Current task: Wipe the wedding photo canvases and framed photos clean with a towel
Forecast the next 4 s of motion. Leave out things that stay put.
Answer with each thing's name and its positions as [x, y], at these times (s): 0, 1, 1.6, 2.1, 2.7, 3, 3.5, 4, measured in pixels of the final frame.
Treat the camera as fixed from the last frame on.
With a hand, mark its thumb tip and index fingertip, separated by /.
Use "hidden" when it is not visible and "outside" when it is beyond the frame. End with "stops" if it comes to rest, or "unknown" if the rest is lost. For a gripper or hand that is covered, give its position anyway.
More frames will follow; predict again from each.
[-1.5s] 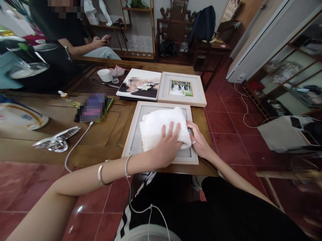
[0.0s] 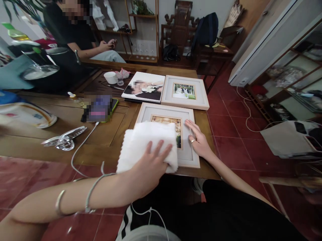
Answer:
white towel: [148, 147] [166, 108] [156, 112] [133, 138] [137, 117] [138, 118] [140, 111] [130, 155]
left hand: [159, 172]/[165, 165] [175, 119]/[178, 119] [159, 123]/[165, 123] [140, 156]/[149, 154] [147, 129]/[153, 124] [147, 131]/[151, 127] [149, 125]/[152, 120] [137, 175]/[145, 175]
right hand: [190, 136]/[183, 122] [190, 138]/[182, 123] [188, 137]/[181, 124] stops

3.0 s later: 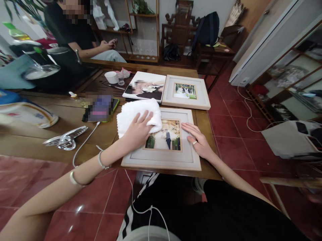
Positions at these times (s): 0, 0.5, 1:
white towel: [139, 118] [141, 111] [131, 155]
left hand: [148, 132]/[152, 128] [151, 125]/[153, 120] [139, 175]/[146, 175]

